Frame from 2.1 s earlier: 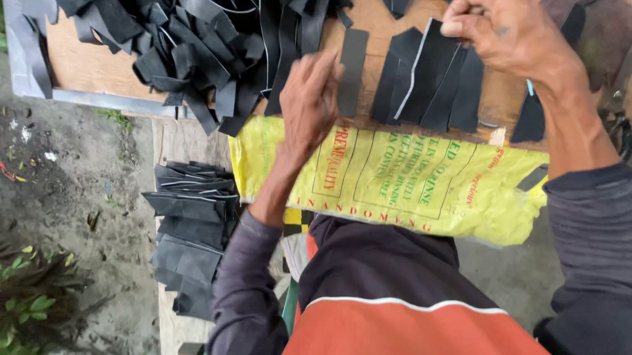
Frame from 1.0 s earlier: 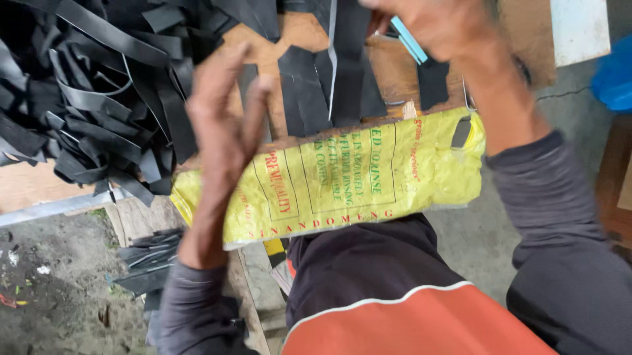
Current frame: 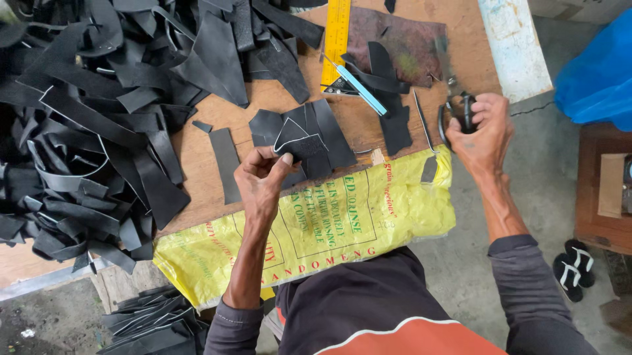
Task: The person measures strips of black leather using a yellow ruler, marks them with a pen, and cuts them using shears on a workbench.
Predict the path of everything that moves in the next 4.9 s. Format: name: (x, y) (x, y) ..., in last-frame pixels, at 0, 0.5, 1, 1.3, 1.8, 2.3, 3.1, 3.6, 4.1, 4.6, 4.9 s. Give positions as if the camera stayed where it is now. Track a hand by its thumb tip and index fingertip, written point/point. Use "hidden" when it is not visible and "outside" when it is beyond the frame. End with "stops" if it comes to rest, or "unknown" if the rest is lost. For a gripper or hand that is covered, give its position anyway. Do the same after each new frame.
black leather strip with white edge: (297, 141) (290, 168) (357, 100) (293, 129) (253, 200) (254, 229) (314, 191) (313, 157) (318, 150) (340, 139) (339, 133)
black-handled shears: (454, 97) (481, 73) (460, 92) stops
left hand: (287, 155)/(283, 149) (291, 160)/(306, 147) (347, 101)/(358, 80) (279, 133)/(292, 120) (263, 186)/(269, 163) (288, 206)/(284, 178) (336, 195)/(325, 184) (341, 175)/(343, 166) (323, 178)/(317, 188) (364, 157)/(360, 145) (360, 158)/(356, 146)
right hand: (455, 121)/(481, 100) (480, 88)/(498, 71) (434, 62)/(442, 42) (371, 136)/(371, 130) (359, 106)/(351, 90) (362, 181)/(362, 175) (351, 139)/(359, 125) (351, 113)/(352, 105) (340, 113)/(349, 107) (372, 106)/(360, 105) (361, 125)/(357, 105)

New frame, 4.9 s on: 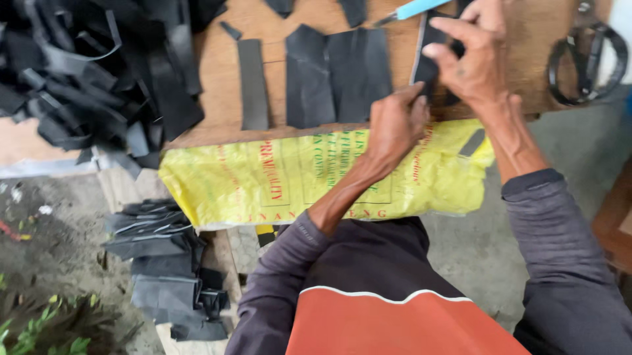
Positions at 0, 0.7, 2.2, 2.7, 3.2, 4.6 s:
black leather strip with white edge: (429, 57) (469, 51) (434, 64) (434, 64) (434, 64) hidden
yellow try-square ruler: outside outside hidden hidden hidden (423, 83)
light blue pen-style cutter: (420, 7) outside outside stops
left hand: (425, 100)/(423, 84) (436, 10)/(441, 0) unknown
right hand: (438, 57)/(443, 27) (418, 103)/(449, 14) (415, 108)/(447, 21) (417, 103)/(450, 23) (417, 119)/(441, 39) (448, 61)/(444, 31)

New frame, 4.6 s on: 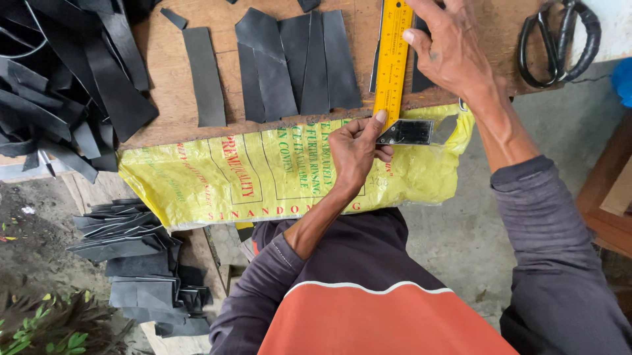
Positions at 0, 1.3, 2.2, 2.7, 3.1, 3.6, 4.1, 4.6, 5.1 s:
light blue pen-style cutter: outside outside outside outside outside (308, 87) (331, 110) (345, 127) (372, 96)
left hand: (380, 114)/(385, 123) (376, 113)/(383, 126) (376, 116)/(383, 129) (253, 11)/outside outside (306, 122)/(334, 53) (339, 104)/(343, 82) (351, 102)/(357, 88) (374, 103)/(374, 85)
right hand: (415, 36)/(408, 2) (415, 39)/(401, 9) (385, 92)/(396, 6) (383, 89)/outside (389, 90)/outside (385, 92)/outside (380, 94)/(394, 1) (376, 96)/(392, 5) (381, 92)/(390, 13)

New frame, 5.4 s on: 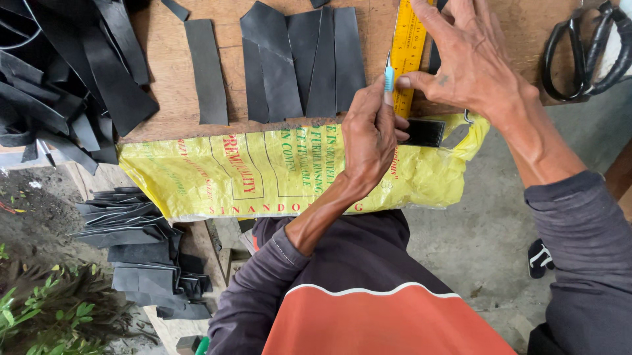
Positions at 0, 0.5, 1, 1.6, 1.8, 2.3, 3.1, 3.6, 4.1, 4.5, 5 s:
light blue pen-style cutter: (388, 89) (387, 85) (387, 87) (390, 89) (389, 89) (385, 120) (379, 137) (392, 101) (391, 81) (390, 80) (389, 87)
left hand: (390, 98)/(390, 73) (388, 91)/(391, 72) (386, 93)/(391, 75) (386, 96)/(387, 77) (384, 98)/(384, 77) (380, 130)/(380, 106) (375, 149)/(376, 127) (387, 119)/(387, 96) (391, 88)/(392, 68) (390, 87)/(391, 70) (387, 97)/(388, 75)
right hand: (407, 84)/(417, 5) (409, 79)/(418, 10) (407, 80)/(418, 12) (407, 78)/(417, 10) (405, 77)/(418, 15) (409, 76)/(421, 20) (408, 75)/(423, 16) (408, 81)/outside (407, 75)/(422, 6) (406, 75)/(422, 9) (410, 74)/(424, 3)

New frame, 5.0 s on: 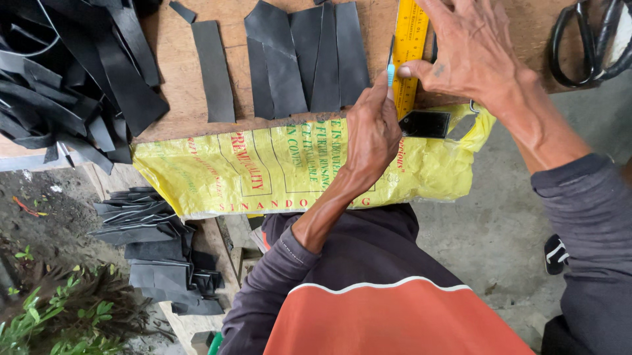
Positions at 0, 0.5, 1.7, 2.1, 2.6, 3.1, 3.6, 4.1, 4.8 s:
black leather strip with white edge: hidden hidden hidden hidden (425, 4) outside (327, 79) (323, 98) (343, 120)
yellow try-square ruler: (410, 43) hidden (422, 26) (416, 29) outside hidden hidden hidden hidden
light blue pen-style cutter: (390, 82) (386, 124) outside stops
left hand: (388, 91)/(388, 70) (379, 141)/(381, 119) (396, 99)/(385, 99) (401, 112)/(408, 120) outside unknown

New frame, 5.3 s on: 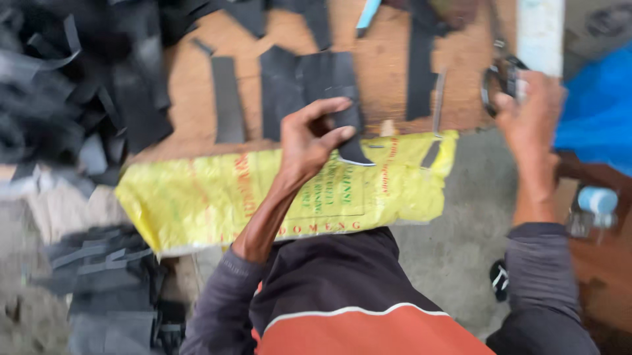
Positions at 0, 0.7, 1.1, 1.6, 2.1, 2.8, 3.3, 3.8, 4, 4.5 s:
black leather strip with white edge: (348, 128) (323, 123) (316, 130) (317, 129) (317, 128) (315, 127) (328, 137) (327, 138) (339, 135) (397, 119)
black-handled shears: (501, 65) (482, 153) (359, 186) (353, 186) (354, 184) (357, 182) (354, 178) (356, 180) (364, 178) (483, 104)
left hand: (349, 132)/(345, 105) (330, 131)/(320, 96) (322, 139)/(310, 103) (323, 140)/(311, 104) (322, 137)/(310, 103) (323, 138)/(311, 105) (332, 149)/(322, 114) (333, 150)/(323, 115) (343, 146)/(336, 111) (392, 134)/(393, 96)
right hand: (498, 97)/(508, 85) (448, 190)/(446, 178) (345, 217)/(351, 209) (344, 205)/(350, 206) (351, 202)/(353, 206) (355, 203)/(358, 209) (345, 191)/(348, 195) (352, 192)/(352, 199) (357, 189)/(357, 195) (459, 130)/(469, 142)

